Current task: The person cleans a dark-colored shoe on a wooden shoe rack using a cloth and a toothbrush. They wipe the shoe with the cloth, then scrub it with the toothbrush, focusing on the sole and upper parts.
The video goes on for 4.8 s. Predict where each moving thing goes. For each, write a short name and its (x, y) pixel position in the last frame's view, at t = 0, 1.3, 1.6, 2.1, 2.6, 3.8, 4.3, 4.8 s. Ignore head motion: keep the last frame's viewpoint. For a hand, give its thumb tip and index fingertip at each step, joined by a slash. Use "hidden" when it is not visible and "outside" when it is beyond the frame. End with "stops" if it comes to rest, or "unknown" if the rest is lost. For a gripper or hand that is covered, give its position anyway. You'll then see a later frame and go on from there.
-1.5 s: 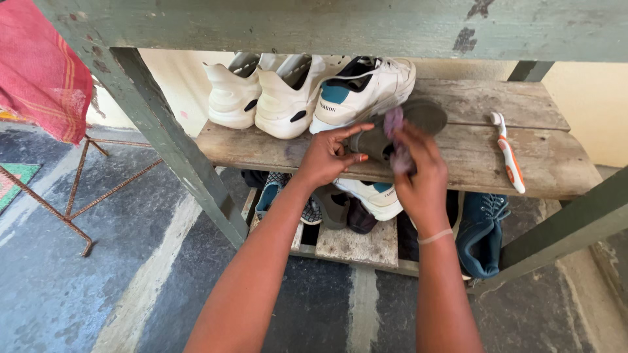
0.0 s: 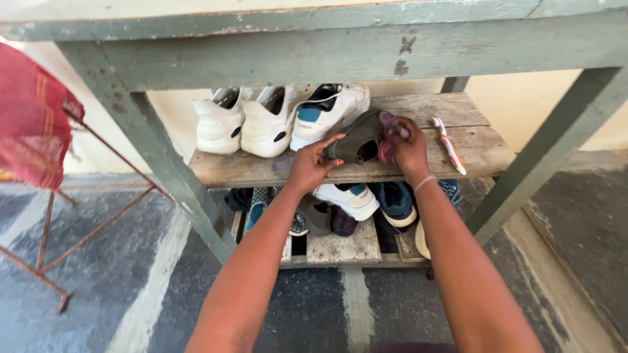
dark olive ribbed shoe: (359, 139) (356, 136) (357, 137) (357, 136) (357, 137) (368, 123) stops
purple-pink cloth: (391, 135) (383, 135) (387, 135) (387, 129) (384, 130) (389, 133) (388, 122) (367, 129)
left hand: (344, 165)/(346, 135) (335, 164)/(345, 131) (335, 163)/(344, 131) (337, 165)/(343, 128) (392, 251)/(409, 229) (356, 154)/(364, 130) stops
right hand: (389, 134)/(390, 121) (370, 136)/(369, 125) (385, 124)/(387, 121) (382, 127)/(383, 114) (380, 128)/(380, 114) (389, 121)/(391, 114) (391, 115)/(384, 102) (366, 132)/(360, 120)

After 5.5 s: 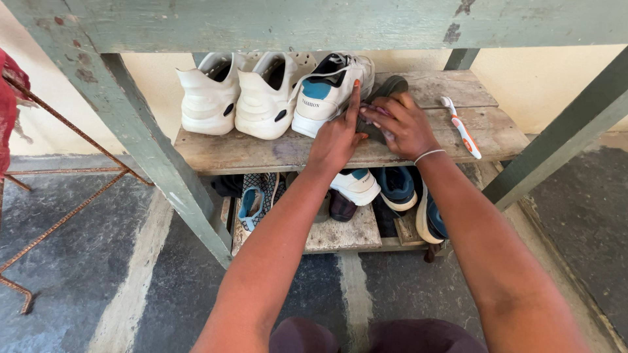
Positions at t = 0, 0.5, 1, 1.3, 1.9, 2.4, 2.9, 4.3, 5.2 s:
purple-pink cloth: (378, 114) (393, 100) (395, 104) (399, 102) (395, 105) (397, 100) (402, 105) (403, 103) (406, 93)
left hand: (364, 138)/(353, 82) (366, 137)/(366, 97) (363, 135)/(367, 99) (362, 136)/(382, 108) (367, 140)/(382, 123) (372, 140)/(380, 124) (372, 135)/(379, 123) (372, 130)/(379, 114) (372, 131)/(380, 115)
right hand: (377, 121)/(365, 107) (394, 102)/(386, 84) (393, 103)/(386, 88) (401, 96)/(397, 76) (395, 97)/(392, 76) (399, 98)/(396, 76) (403, 91)/(403, 74) (406, 115)/(401, 79) (405, 102)/(413, 94)

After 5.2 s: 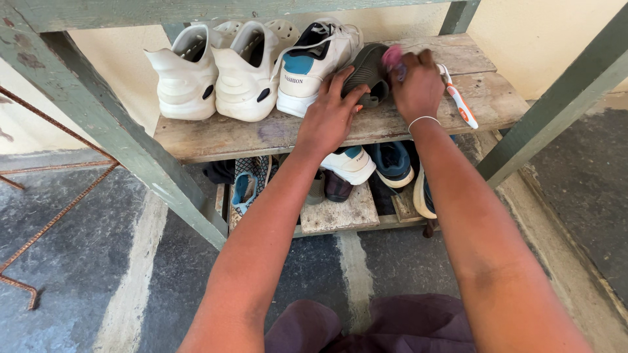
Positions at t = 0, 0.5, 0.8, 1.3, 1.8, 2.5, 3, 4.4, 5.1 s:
dark olive ribbed shoe: (369, 73) (367, 73) (370, 74) (366, 74) (367, 73) (369, 74) (363, 88) (359, 80) (358, 84)
purple-pink cloth: (394, 62) (389, 66) (391, 76) (387, 69) (404, 57) (399, 62) (382, 76) (363, 105) (375, 93)
left hand: (359, 106)/(366, 87) (358, 107)/(366, 88) (358, 109)/(367, 91) (358, 108)/(366, 90) (358, 107)/(367, 89) (354, 108)/(366, 89) (355, 93)/(352, 67) (347, 91)/(345, 67) (347, 91)/(345, 69)
right hand: (394, 72)/(402, 63) (390, 76)/(383, 67) (390, 82)/(386, 80) (388, 81)/(379, 72) (399, 66)/(400, 54) (407, 69)/(405, 52) (393, 78)/(386, 66) (362, 118)/(355, 102) (376, 95)/(369, 80)

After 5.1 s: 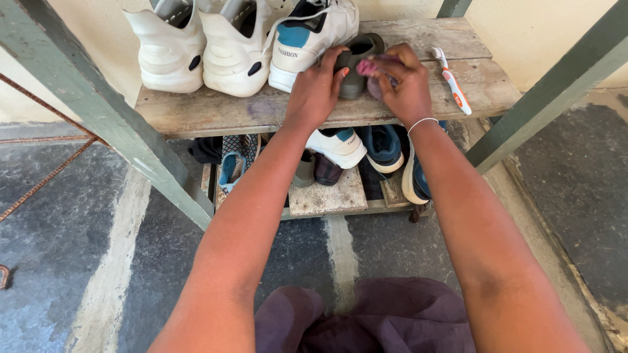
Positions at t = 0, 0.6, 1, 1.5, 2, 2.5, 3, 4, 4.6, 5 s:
purple-pink cloth: (373, 74) (364, 77) (375, 71) (364, 72) (361, 71) (370, 76) (371, 82) (372, 85) (394, 62) (393, 50)
left hand: (345, 70)/(343, 46) (347, 71)/(341, 44) (360, 99)/(347, 37) (357, 97)/(340, 50) (359, 98)/(357, 38) (360, 99)/(356, 45) (356, 102)/(356, 43) (356, 104)/(353, 46) (359, 103)/(345, 49) (360, 90)/(340, 35)
right hand: (374, 76)/(368, 60) (364, 88)/(354, 74) (375, 71)/(374, 53) (364, 80)/(355, 66) (364, 80)/(362, 67) (371, 71)/(375, 69) (364, 91)/(368, 82) (370, 90)/(370, 86) (395, 69)/(405, 40) (407, 57)/(414, 44)

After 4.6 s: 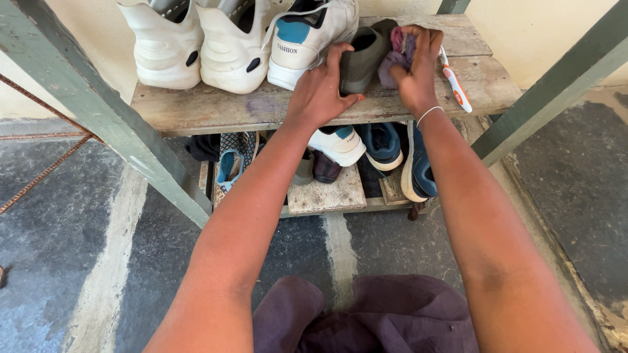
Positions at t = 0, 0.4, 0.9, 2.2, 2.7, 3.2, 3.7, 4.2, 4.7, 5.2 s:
dark olive ribbed shoe: (363, 57) (355, 52) (351, 49) (357, 38) (354, 38) (359, 37) (353, 41) (351, 47) (354, 51) (354, 54)
purple-pink cloth: (395, 57) (395, 45) (378, 42) (385, 46) (377, 54) (381, 57) (375, 59) stops
left hand: (360, 98)/(345, 43) (361, 86)/(341, 29) (357, 77)/(353, 41) (358, 71)/(344, 31) (357, 68)/(355, 31) (358, 67)/(356, 33) (359, 71)/(357, 33) (368, 81)/(364, 33) (350, 221)/(349, 189) (322, 312)/(322, 290)
right hand: (396, 65)/(406, 35) (408, 52)/(416, 39) (382, 65)/(380, 39) (394, 23)/(397, 15) (385, 36)/(374, 21) (397, 31)/(391, 8) (389, 39)/(379, 22) (382, 37)/(374, 27) stops

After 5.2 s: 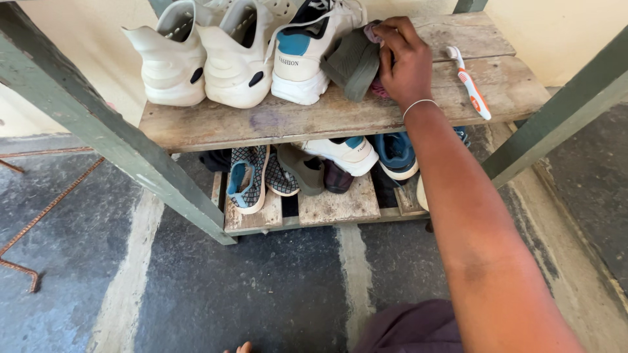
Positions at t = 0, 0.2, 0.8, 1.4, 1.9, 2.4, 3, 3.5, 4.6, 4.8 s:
purple-pink cloth: (377, 63) (377, 61) (373, 53) (377, 54) (369, 63) (387, 57) (400, 29) (479, 3) (475, 58) (475, 58)
white and orange toothbrush: (469, 83) (469, 83) (469, 83) (469, 83) (469, 83) (469, 83) (469, 83) (469, 83) (410, 70) (411, 64)
left hand: (330, 326)/(331, 302) (327, 323)/(335, 304) (357, 104)/(361, 62) (361, 95)/(362, 56) (358, 96)/(359, 55) (361, 94)/(348, 45) (362, 97)/(344, 49) (355, 104)/(362, 61) (361, 102)/(374, 72) (358, 126)/(372, 107)
right hand: (386, 44)/(375, 34) (386, 45)/(375, 33) (383, 40)/(372, 28) (387, 33)/(379, 14) (376, 43)/(368, 34) (408, 27)/(407, 11) (409, 46)/(414, 5) (485, 18)/outside (416, 77)/(413, 60) (419, 75)/(417, 58)

